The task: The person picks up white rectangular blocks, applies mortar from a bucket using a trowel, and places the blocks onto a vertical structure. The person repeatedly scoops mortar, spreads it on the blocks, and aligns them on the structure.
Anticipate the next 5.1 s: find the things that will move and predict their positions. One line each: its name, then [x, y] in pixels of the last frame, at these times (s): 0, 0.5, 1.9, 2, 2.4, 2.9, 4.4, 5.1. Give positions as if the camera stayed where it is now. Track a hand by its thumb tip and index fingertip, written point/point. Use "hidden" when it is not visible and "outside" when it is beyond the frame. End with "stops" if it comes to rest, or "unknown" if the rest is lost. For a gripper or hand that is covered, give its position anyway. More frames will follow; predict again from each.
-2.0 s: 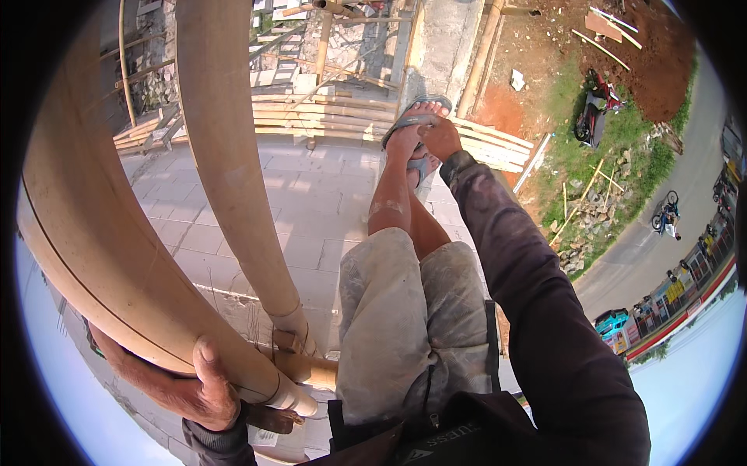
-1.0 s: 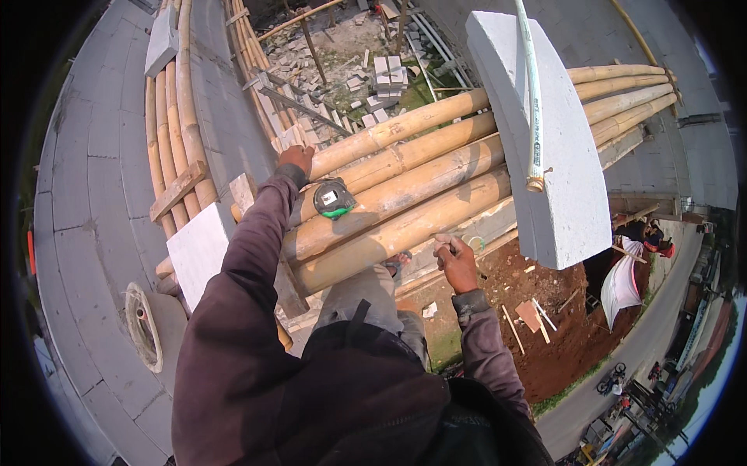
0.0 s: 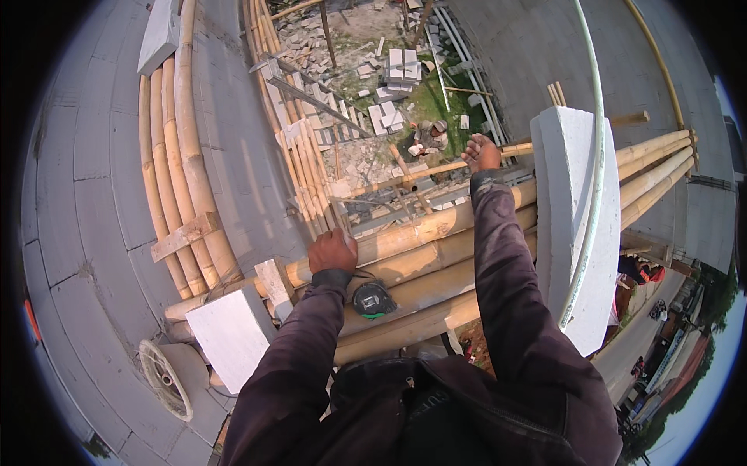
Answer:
irregular white block offcut: hidden hidden hidden hidden hidden [455, 87] [420, 296] [283, 403]
white rectangular block: [231, 336] [231, 336] [231, 336] [231, 336] [231, 336] [231, 336] [231, 336] [240, 358]
left hand: [350, 239]/[340, 239] [350, 241]/[342, 240] [353, 243]/[344, 241] [353, 243]/[344, 241] [353, 241]/[344, 239] [352, 234]/[344, 234] [368, 169]/[367, 174] [274, 412]/[272, 387]
right hand: [481, 134]/[473, 134] [475, 142]/[468, 142] [481, 142]/[476, 142] [485, 140]/[480, 139] [498, 148]/[494, 146] [505, 152]/[508, 154] [375, 245]/[351, 218] [224, 370]/[209, 350]

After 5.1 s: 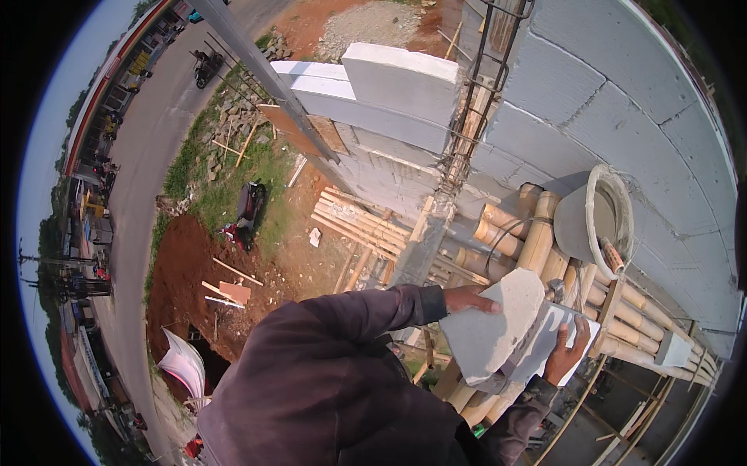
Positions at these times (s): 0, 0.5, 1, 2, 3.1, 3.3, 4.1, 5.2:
irregular white block offcut: [495, 326] [466, 276] [448, 270] [476, 243] [512, 283] [515, 285] [516, 315] [506, 311]
white rectangular block: [553, 344] [546, 344] [569, 339] [569, 339] [569, 339] [592, 304] [601, 306] [601, 306]
wooden-handled hatchet: hidden hidden hidden hidden [543, 362] [565, 347] [589, 337] [547, 310]
left hand: [498, 308]/[502, 306] [456, 260]/[465, 255] [428, 260]/[436, 258] [489, 224]/[492, 222] [530, 267]/[525, 271] [531, 271]/[527, 271] [527, 307]/[517, 284] [519, 304]/[504, 284]
right hand: [565, 324]/[578, 318] [544, 336]/[569, 310] [540, 284]/[553, 283] [558, 270]/[567, 274] [547, 359]/[560, 365] [569, 342]/[581, 349] [564, 348]/[570, 354] [532, 330]/[542, 333]

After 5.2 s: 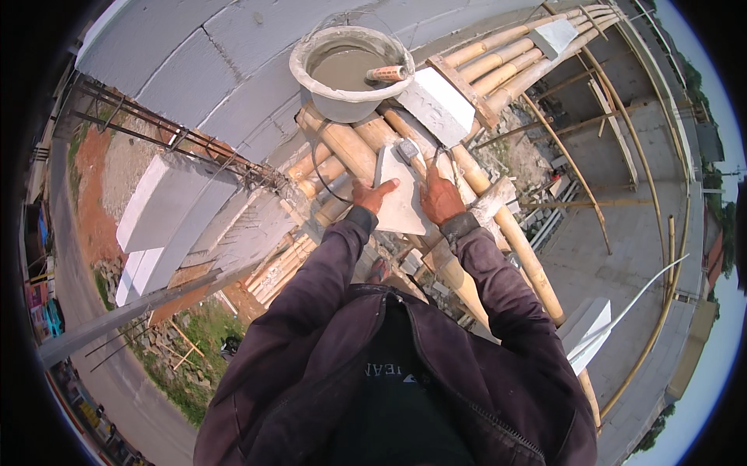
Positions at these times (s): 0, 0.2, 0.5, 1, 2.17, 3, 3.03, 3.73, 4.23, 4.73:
irregular white block offcut: [400, 192] [404, 192] [390, 189] [398, 161] [396, 171] stops
wooden-handled hatchet: [412, 158] [439, 145] [469, 186] [449, 167] hidden [461, 187] [475, 182] [415, 132] [457, 170] [418, 154]
small white block chip: hidden hidden [437, 155] [437, 155] [379, 143] [377, 158] [379, 158] [383, 147] [382, 154] [397, 130]
left hand: [395, 182]/[374, 183] [394, 182]/[372, 182] [383, 174]/[363, 170] [386, 151]/[359, 142] [367, 150]/[367, 137] [376, 164]/[362, 155] [376, 164]/[363, 155] [384, 160]/[367, 150] [379, 159]/[357, 139] [397, 167]/[385, 127]
right hand: [421, 185]/[431, 175] [440, 177]/[453, 169] [472, 212]/[482, 205] [443, 166]/[455, 157] [391, 142]/[398, 126] [468, 201]/[475, 191] [468, 197]/[475, 188] [411, 159]/[422, 152] [454, 189]/[465, 179] [420, 164]/[411, 139]

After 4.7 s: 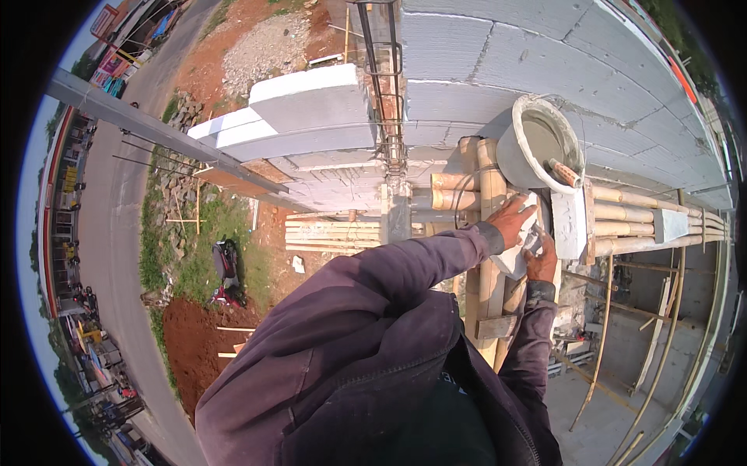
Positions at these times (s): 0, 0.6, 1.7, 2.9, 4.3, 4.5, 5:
small white block chip: [529, 213] [398, 201] [306, 177] [301, 89] hidden hidden hidden
left hand: [516, 241]/[531, 206] [389, 183]/[394, 175] [308, 174]/[292, 168] [271, 108]/[254, 106] [275, 113]/[270, 115] stops
right hand: [529, 252]/[538, 229] [403, 167]/[405, 138] [396, 86]/[399, 81] [287, 96]/[292, 96] [296, 118]/[295, 113] stops

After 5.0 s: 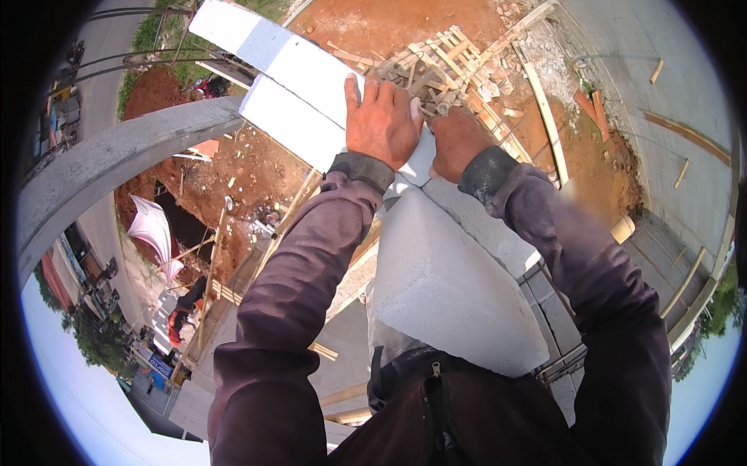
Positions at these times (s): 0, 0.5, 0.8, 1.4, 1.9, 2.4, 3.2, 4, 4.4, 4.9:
small white block chip: hidden hidden [390, 56] [336, 18] [408, 62] [359, 106] [232, 44] hidden hidden hidden
left hand: [417, 104]/[401, 98] [403, 115]/[392, 108] [401, 117]/[394, 108] [436, 101]/[424, 90] [417, 79]/[386, 55] [358, 115]/[339, 103] [237, 47]/[229, 45] [268, 45]/[264, 41] [270, 46]/[269, 43] [269, 40]/[271, 39]
right hand: [443, 151]/[439, 140] [432, 155]/[432, 139] [385, 54]/[381, 42] [345, 10]/[349, 0] [428, 61]/[422, 50] [408, 103]/[423, 88] [410, 120]/[419, 93] [407, 126]/[419, 96] [410, 127]/[421, 93] [413, 126]/[417, 86]

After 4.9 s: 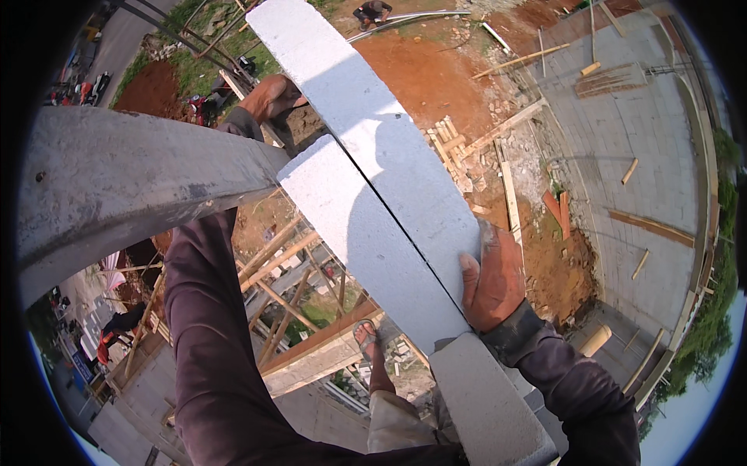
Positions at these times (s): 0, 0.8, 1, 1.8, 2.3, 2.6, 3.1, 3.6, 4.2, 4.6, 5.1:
left hand: [299, 85]/[302, 85] [302, 85]/[306, 81] [301, 86]/[310, 80] [293, 101]/[307, 88] [298, 93]/[312, 85] [264, 51]/[276, 53] unknown
right hand: [468, 260]/[488, 219] [471, 257]/[486, 222] [471, 257]/[486, 221] [470, 259]/[486, 224] [472, 256]/[485, 223] [466, 258]/[485, 225] [464, 233]/[478, 223] [428, 244]/[449, 190] [425, 261]/[460, 201] [431, 272]/[463, 210] [430, 280]/[460, 212]

